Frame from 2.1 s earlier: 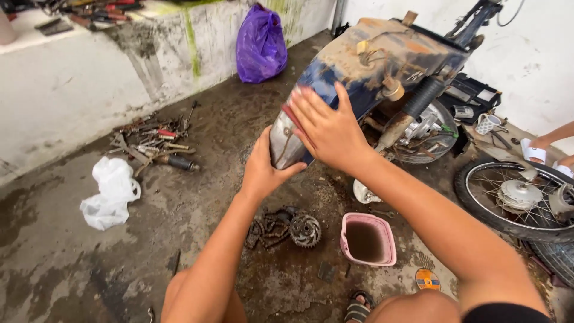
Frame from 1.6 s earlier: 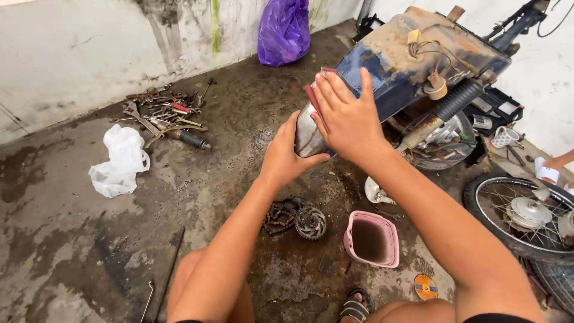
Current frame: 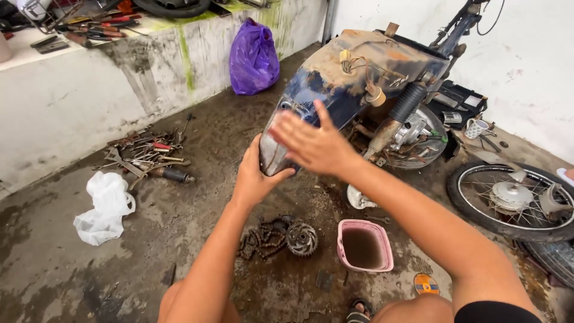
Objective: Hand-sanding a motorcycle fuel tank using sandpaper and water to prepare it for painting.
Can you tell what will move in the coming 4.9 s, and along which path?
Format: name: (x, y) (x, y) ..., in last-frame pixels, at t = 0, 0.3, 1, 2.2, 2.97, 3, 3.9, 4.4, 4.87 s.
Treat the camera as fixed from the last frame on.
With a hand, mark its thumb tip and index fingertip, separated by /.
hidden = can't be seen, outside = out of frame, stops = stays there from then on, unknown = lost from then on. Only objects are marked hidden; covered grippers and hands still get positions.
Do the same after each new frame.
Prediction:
folded red sandpaper: (285, 132) (298, 117) (286, 112) (308, 121) (324, 131) (322, 127) (323, 117) (322, 115) (326, 131)
right hand: (287, 142)/(276, 114) (300, 135)/(294, 103) (279, 128)/(280, 102) (302, 139)/(298, 114) (322, 145)/(315, 122) (319, 142)/(312, 118) (320, 128)/(312, 108) (318, 127)/(311, 108) (323, 146)/(319, 123)

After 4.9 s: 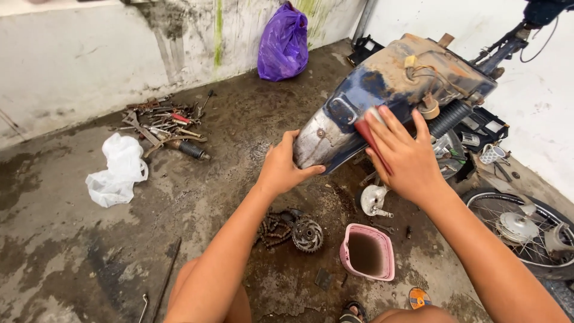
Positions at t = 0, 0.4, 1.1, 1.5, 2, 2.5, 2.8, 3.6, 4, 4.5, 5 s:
folded red sandpaper: (371, 134) (403, 167) (398, 171) (378, 97) (365, 103) (370, 93) (383, 91) (358, 106) (374, 98) (359, 98) (370, 88)
left hand: (323, 170)/(299, 134) (325, 171)/(300, 134) (337, 166)/(298, 128) stops
right hand: (365, 148)/(365, 124) (396, 164)/(390, 152) (394, 177)/(390, 160) (359, 116)/(369, 84) (355, 122)/(360, 84) (353, 120)/(359, 87) (354, 114)/(369, 76) (350, 127)/(354, 96) (355, 109)/(357, 87) (345, 104)/(353, 88) (338, 100)/(368, 74)

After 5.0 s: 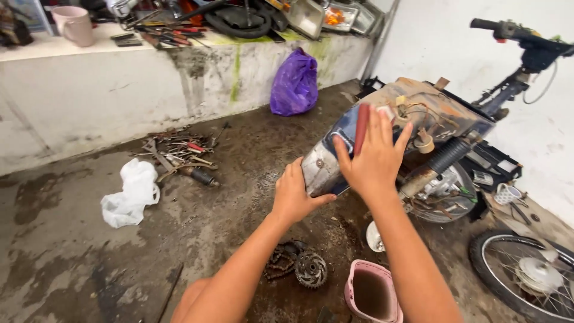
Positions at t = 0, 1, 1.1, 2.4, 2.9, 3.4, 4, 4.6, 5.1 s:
folded red sandpaper: (368, 126) (373, 108) (371, 113) (379, 198) (357, 217) (329, 185) (311, 167) (286, 149) (301, 149)
pink plastic bucket: (371, 293) (371, 293) (371, 293) (371, 293) (371, 293) (371, 293) (368, 293) (346, 304) (346, 304)
left hand: (335, 199)/(301, 157) (334, 199)/(302, 158) (333, 201)/(301, 158) (341, 194)/(312, 155) (355, 221)/(354, 223) (324, 196)/(322, 196) (306, 178)/(306, 174) (284, 162)/(285, 152) (298, 164)/(300, 149)
right hand: (337, 135)/(366, 113) (336, 122)/(371, 102) (333, 126)/(369, 106) (387, 193)/(380, 186) (361, 214)/(353, 210) (363, 278)/(366, 299) (336, 308)/(337, 310) (335, 304)/(329, 315) (339, 232)/(352, 242)

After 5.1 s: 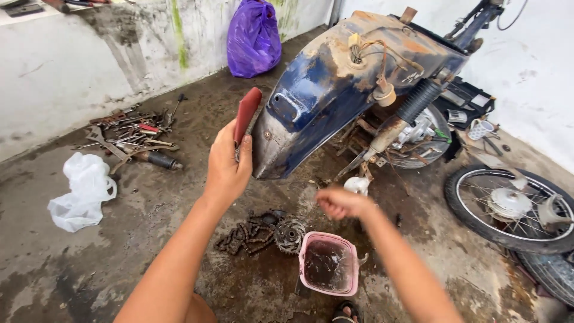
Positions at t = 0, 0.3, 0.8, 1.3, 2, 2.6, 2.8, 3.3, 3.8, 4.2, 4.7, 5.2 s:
folded red sandpaper: (248, 115) (254, 114) (271, 119) (287, 102) (313, 55) (315, 54) (307, 80) (303, 102) (317, 97) (310, 111) (317, 111) (312, 86)
left hand: (246, 134)/(247, 115) (254, 137)/(254, 114) (288, 161)/(279, 125) (316, 144)/(305, 97) (357, 93)/(333, 47) (365, 95)/(338, 40) (353, 134)/(323, 66) (344, 161)/(326, 97) (345, 163)/(339, 95) (338, 175)/(331, 108) (342, 169)/(342, 107) (351, 135)/(331, 75)
right hand: (313, 196)/(327, 205) (332, 81)/(346, 107) (349, 4)/(357, 17) (358, 8)/(363, 30) (351, 18)/(368, 14) (366, 3)/(376, 10) (368, 1)/(376, 10) outside/(378, 7) (369, 4)/(374, 5) (368, 7)/(376, 8) (371, 7)/(373, 7) (367, 7)/(376, 11)

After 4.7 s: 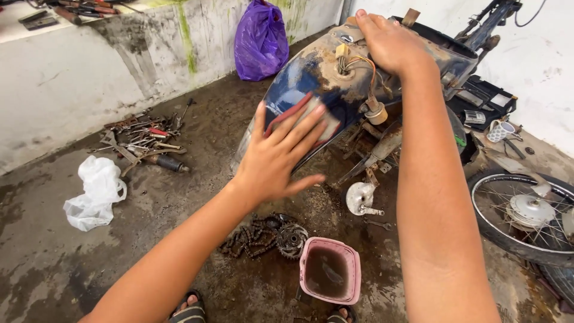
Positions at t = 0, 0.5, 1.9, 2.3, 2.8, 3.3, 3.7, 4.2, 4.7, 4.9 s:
folded red sandpaper: (306, 120) (301, 95) (313, 84) (328, 81) (334, 86) (317, 106) (313, 91) (303, 90) (300, 88) (306, 77)
left hand: (332, 179)/(332, 117) (340, 145)/(320, 84) (360, 150)/(330, 78) (363, 153)/(348, 77) (362, 163)/(350, 88) (343, 168)/(332, 104) (347, 154)/(328, 90) (343, 155)/(316, 87) (348, 150)/(314, 78) (351, 127)/(320, 63)
right hand: (360, 14)/(368, 13) (356, 14)/(372, 16) (353, 14)/(370, 22) (350, 18)/(370, 23) (352, 19)/(366, 24) (353, 16)/(367, 32) (357, 17)/(370, 24) (353, 21)/(367, 23) (353, 20)/(370, 23) (349, 23)/(369, 23)

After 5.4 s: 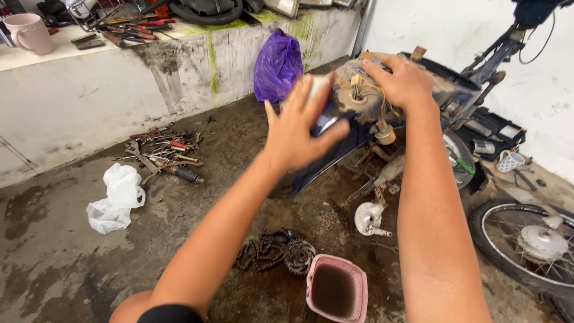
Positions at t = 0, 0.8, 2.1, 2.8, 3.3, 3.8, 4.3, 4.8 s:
folded red sandpaper: (311, 92) (320, 117) (322, 112) (304, 97) (306, 127) (301, 96) (313, 104) (313, 87)
left hand: (347, 126)/(325, 79) (354, 175)/(336, 110) (362, 173)/(336, 103) (352, 151)/(311, 86) (362, 186)/(309, 116) (364, 150)/(309, 90) (368, 157)/(321, 92) (368, 141)/(321, 80)
right hand: (361, 59)/(380, 59) (363, 61)/(383, 60) (365, 66)/(383, 63) (366, 64)/(383, 62) (370, 65)/(385, 64) stops

